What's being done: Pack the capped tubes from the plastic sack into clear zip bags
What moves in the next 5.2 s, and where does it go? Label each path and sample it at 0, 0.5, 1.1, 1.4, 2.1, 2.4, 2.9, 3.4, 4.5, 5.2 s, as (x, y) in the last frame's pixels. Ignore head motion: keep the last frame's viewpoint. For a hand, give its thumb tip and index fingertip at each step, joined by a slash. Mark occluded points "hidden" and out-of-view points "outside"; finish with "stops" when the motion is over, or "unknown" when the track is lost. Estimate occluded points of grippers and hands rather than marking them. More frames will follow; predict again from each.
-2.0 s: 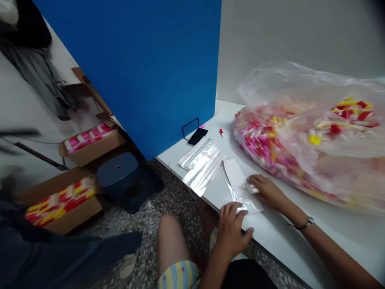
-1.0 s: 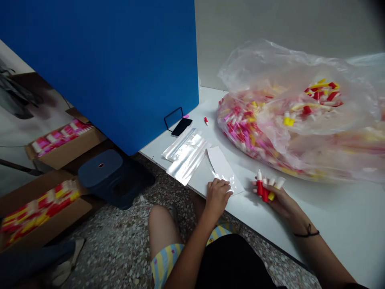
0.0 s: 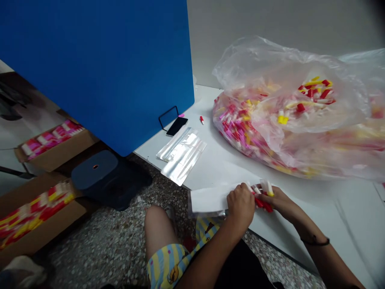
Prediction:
bunch of red and yellow capped tubes: (263, 197) (252, 185) (253, 184) (251, 183) (252, 181) (251, 181) (260, 189) (260, 191) (258, 183) (253, 179)
white tube with red cap: hidden hidden hidden hidden hidden hidden hidden hidden (247, 185) (244, 193)
left hand: (247, 192)/(247, 191) (249, 204)/(240, 184) (249, 197)/(248, 183) (247, 196)/(247, 183) (246, 188)/(247, 186) (247, 190)/(248, 188) (248, 192)/(248, 189) (245, 191)/(246, 191) (247, 193)/(247, 192) (238, 186)/(239, 180)
right hand: (255, 196)/(257, 196) (245, 187)/(250, 186) (249, 185)/(250, 183) (249, 186)/(249, 185) (250, 185)/(250, 183) (248, 185)/(250, 183) (254, 194)/(256, 191) (252, 192)/(254, 191) (251, 188)/(248, 183) (247, 185)/(245, 181)

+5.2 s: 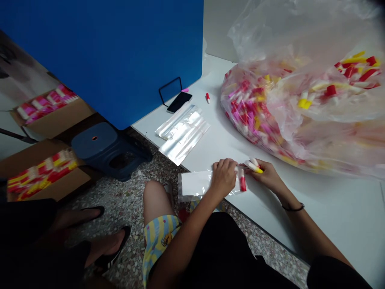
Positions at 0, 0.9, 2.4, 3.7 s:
clear zip bag with white card: (211, 182) (210, 182) (209, 189) (210, 173)
bunch of red and yellow capped tubes: (254, 166) (252, 173) (253, 172) (262, 172)
left hand: (236, 172)/(238, 165) (237, 167)/(236, 169) (249, 190)/(238, 163) (244, 193)/(243, 161)
right hand: (247, 171)/(245, 168) (252, 178)/(247, 171) (248, 177)/(245, 171) (255, 172)/(253, 164)

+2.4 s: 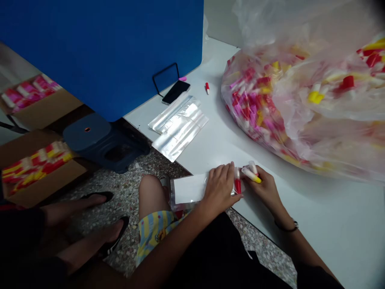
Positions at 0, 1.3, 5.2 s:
clear zip bag with white card: (203, 188) (206, 171) (221, 217)
bunch of red and yellow capped tubes: (251, 173) (261, 170) (269, 169)
left hand: (246, 191)/(235, 162) (240, 193)/(241, 159) (236, 191)/(226, 176)
right hand: (245, 177)/(243, 170) (253, 172)/(252, 163) (228, 181)/(228, 175)

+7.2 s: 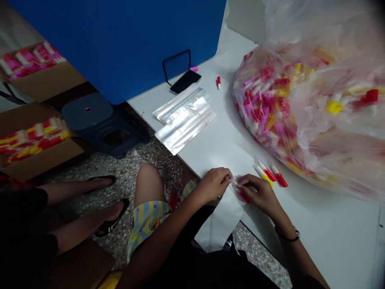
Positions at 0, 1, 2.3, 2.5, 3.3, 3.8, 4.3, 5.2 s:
clear zip bag with white card: (221, 217) (219, 219) (211, 178) (213, 178) (210, 179) (202, 178) (198, 176) (192, 173)
white tube with red cap: (267, 171) (267, 171) (255, 180) (253, 182) (247, 185) (237, 173) (231, 177) (228, 169)
left hand: (230, 181)/(234, 182) (231, 182)/(233, 185) (241, 166)/(240, 168) (243, 165)/(243, 168) (244, 168)/(243, 170) (239, 181)/(240, 160) (231, 189)/(235, 169) (228, 172)/(229, 175)
right hand: (239, 186)/(239, 186) (237, 191)/(235, 183) (262, 163)/(262, 159) (253, 171)/(257, 170) (247, 180)/(246, 175) (242, 169)/(238, 170) (235, 187)/(229, 172) (234, 176)/(232, 174)

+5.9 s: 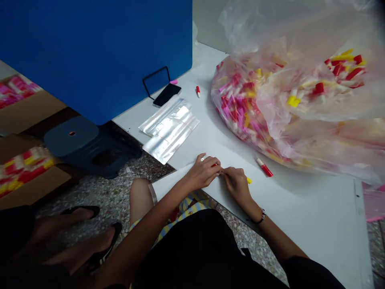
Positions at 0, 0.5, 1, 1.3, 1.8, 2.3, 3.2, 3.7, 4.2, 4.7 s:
clear zip bag with white card: (183, 180) (186, 176) (189, 172) (188, 172) (188, 172) (188, 176) stops
white tube with red cap: (216, 166) (219, 167) (221, 168) (222, 167) (224, 167) (224, 167) (222, 163) (220, 162) (218, 164) (219, 166)
left hand: (218, 173)/(219, 174) (220, 172)/(222, 172) (219, 182)/(218, 156) (221, 180)/(218, 158) (222, 177)/(215, 155) (223, 181)/(216, 157) (222, 183)/(220, 157) (220, 183)/(220, 157) (221, 175)/(214, 154) (215, 167)/(221, 163)
right hand: (224, 173)/(220, 176) (226, 174)/(222, 172) (227, 176)/(220, 168) (229, 175)/(223, 169) (232, 176)/(231, 178) (232, 175)/(232, 178) (229, 171)/(228, 173) (228, 168)/(227, 174) (225, 172)/(220, 171) (226, 171)/(224, 174)

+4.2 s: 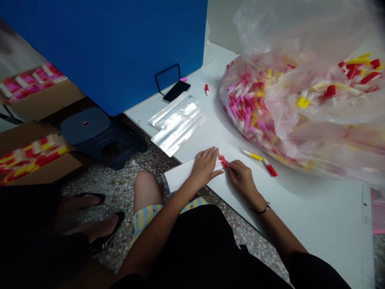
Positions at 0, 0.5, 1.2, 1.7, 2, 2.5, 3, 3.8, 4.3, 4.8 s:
clear zip bag with white card: (192, 172) (191, 171) (190, 167) (195, 168) (194, 166) (194, 167) (195, 170) (197, 175) (197, 188) (197, 193)
white tube with red cap: (222, 160) (223, 162) (223, 160) (223, 158) (224, 159) (224, 161) (225, 167) (227, 173) stops
left hand: (225, 171)/(219, 150) (219, 162)/(224, 159) (221, 160)/(224, 161) (224, 163)/(228, 154) (218, 155)/(220, 145) (214, 151)/(215, 150) (216, 155)/(215, 155) (218, 159)/(216, 160) (220, 169)/(218, 166) (219, 167)/(218, 168)
right hand: (228, 167)/(224, 166) (229, 167)/(227, 169) (229, 167)/(225, 167) (225, 163)/(220, 147) (229, 156)/(220, 148) (224, 157)/(222, 148) (222, 163)/(223, 154) (224, 169)/(228, 161) (225, 171)/(223, 162) (227, 174)/(228, 166)

